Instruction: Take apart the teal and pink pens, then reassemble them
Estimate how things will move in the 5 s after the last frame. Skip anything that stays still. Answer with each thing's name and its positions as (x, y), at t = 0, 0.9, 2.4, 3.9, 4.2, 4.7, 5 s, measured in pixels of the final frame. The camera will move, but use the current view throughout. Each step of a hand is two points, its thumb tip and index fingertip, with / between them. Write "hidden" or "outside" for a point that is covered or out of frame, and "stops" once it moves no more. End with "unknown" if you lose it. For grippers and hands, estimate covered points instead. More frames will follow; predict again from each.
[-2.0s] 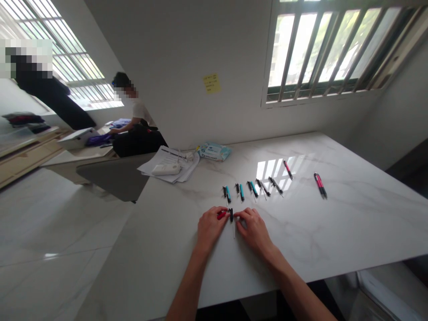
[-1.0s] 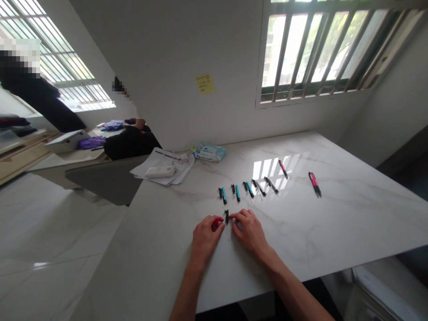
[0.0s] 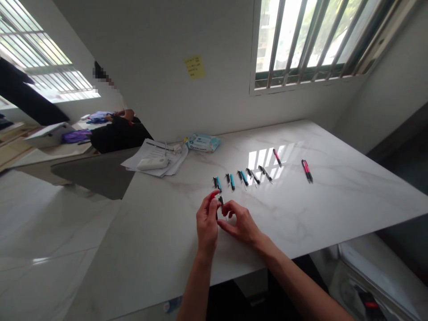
pink pen barrel: (219, 206) (237, 204) (224, 206) stops
pink pen: (277, 157) (277, 157) (277, 157) (277, 157) (277, 157) (276, 158) (259, 166)
right hand: (221, 219)/(222, 214) (239, 199)/(240, 197) (228, 214)/(225, 212) (229, 211)/(223, 209) (241, 202)/(237, 196) (282, 162)/(282, 164) (274, 171)/(276, 176)

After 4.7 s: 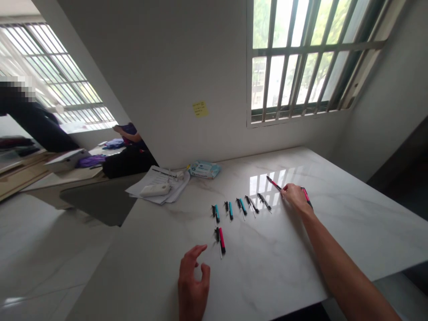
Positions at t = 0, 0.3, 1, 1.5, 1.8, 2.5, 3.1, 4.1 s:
pink pen: (276, 185) (256, 198) (236, 267) (233, 267) (236, 273) (232, 270) (228, 261) (230, 265)
left hand: (202, 263)/(205, 249) (208, 274)/(208, 258) (238, 265)/(241, 259) (234, 265)/(240, 262) (238, 269)/(244, 266) (234, 268)/(238, 259) (230, 264)/(232, 255) (233, 267)/(237, 272)
right hand: (282, 189)/(283, 191) (272, 202)/(274, 207) (244, 256)/(240, 259) (240, 253)/(239, 253) (235, 260)/(238, 257) (235, 227)/(229, 222) (239, 228)/(237, 228) (228, 262)/(238, 266)

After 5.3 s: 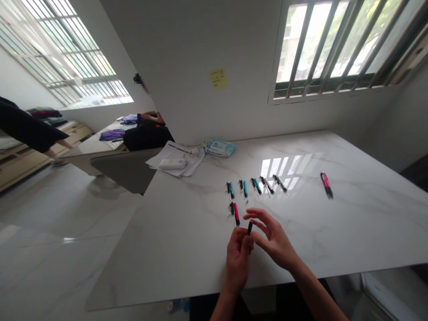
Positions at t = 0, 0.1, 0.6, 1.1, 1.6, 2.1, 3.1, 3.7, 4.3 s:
pink pen: (248, 234) (248, 232) (247, 231) (253, 237) (251, 235) (251, 236) (250, 236) (247, 231) (228, 231)
black pen grip: hidden hidden hidden (269, 209) (256, 200) (251, 206) stops
thin pen refill: hidden hidden hidden (254, 231) (251, 226) (251, 225) (250, 225) (249, 222) (244, 223)
left hand: (249, 235)/(250, 239) (249, 234)/(250, 239) (249, 233)/(251, 238) (253, 237)/(254, 237) (251, 235)/(253, 236) (250, 234)/(252, 236) (249, 234)/(252, 236) (250, 232)/(252, 234) (244, 224)/(239, 220)
right hand: (252, 232)/(247, 214) (252, 231)/(247, 216) (250, 230)/(250, 215) (270, 213)/(270, 196) (253, 203)/(251, 196) (255, 204)/(251, 201) (253, 205)/(250, 205) (248, 229)/(247, 231) (247, 229)/(244, 228)

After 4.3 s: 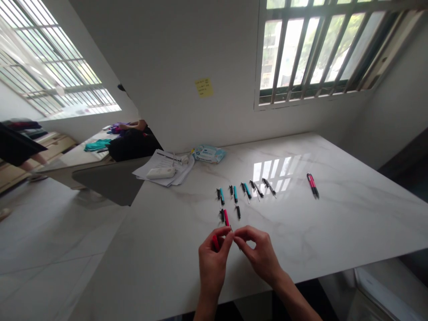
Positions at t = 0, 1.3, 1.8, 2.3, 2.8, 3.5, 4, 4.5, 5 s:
pink pen: (217, 242) (234, 209) (233, 209) (234, 209) (233, 207) (246, 229) (250, 225) (250, 214) (242, 217)
thin pen refill: (232, 232) (243, 218) (243, 219) stops
left hand: (232, 233)/(228, 229) (235, 210)/(234, 209) (233, 213)/(234, 207) (233, 211)/(233, 200) (231, 207)/(236, 204) (237, 231)/(236, 228) (249, 238)/(248, 234) (223, 233)/(228, 224) (214, 232)/(225, 217)
right hand: (235, 238)/(233, 238) (248, 216)/(243, 215) (247, 216)/(242, 215) (247, 216)/(241, 215) (239, 221)/(240, 222) (251, 228)/(252, 228) (255, 218)/(255, 215) (252, 218)/(253, 219) (245, 222)/(247, 219)

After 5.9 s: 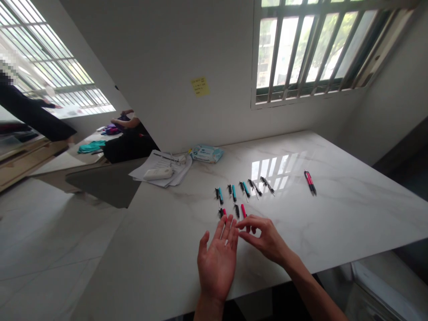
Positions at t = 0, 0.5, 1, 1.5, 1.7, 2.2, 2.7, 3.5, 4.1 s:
pink pen barrel: (225, 212) (225, 212) (225, 212) (225, 212) (225, 212) (225, 212) (225, 212) (225, 212) (217, 217)
left hand: (212, 230)/(222, 214) (233, 234)/(226, 219) (244, 233)/(241, 229) (233, 220)/(237, 211) (235, 220)/(238, 211) (234, 219)/(236, 210) (227, 213)/(230, 202) (215, 220)/(213, 206) (222, 220)/(218, 206)
right hand: (239, 232)/(234, 228) (237, 232)/(235, 231) (239, 235)/(236, 230) (246, 221)/(245, 219) (247, 221)/(245, 220) (249, 215)/(247, 216) (248, 217)/(244, 216) (239, 215)/(231, 213) (232, 217)/(225, 219)

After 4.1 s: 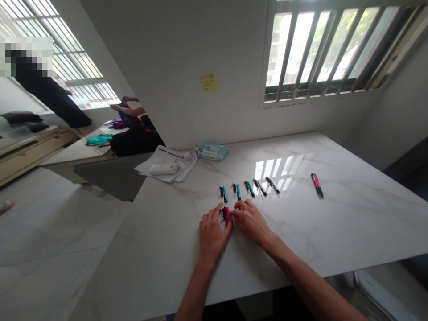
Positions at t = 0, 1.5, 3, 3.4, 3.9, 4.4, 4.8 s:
pink pen: (318, 185) (318, 183) (260, 243) (258, 243) (252, 242) (250, 237) (254, 239)
left hand: (227, 218)/(223, 204) (226, 220)/(221, 205) (262, 242)/(267, 242) (259, 240)/(260, 241) (254, 240)/(255, 240) (251, 238)/(254, 236) (253, 241)/(257, 245)
right hand: (237, 215)/(230, 217) (314, 189)/(323, 187) (264, 232)/(264, 237) (259, 233)/(256, 223) (258, 207)/(257, 202) (256, 213)/(256, 211) (244, 233)/(261, 242)

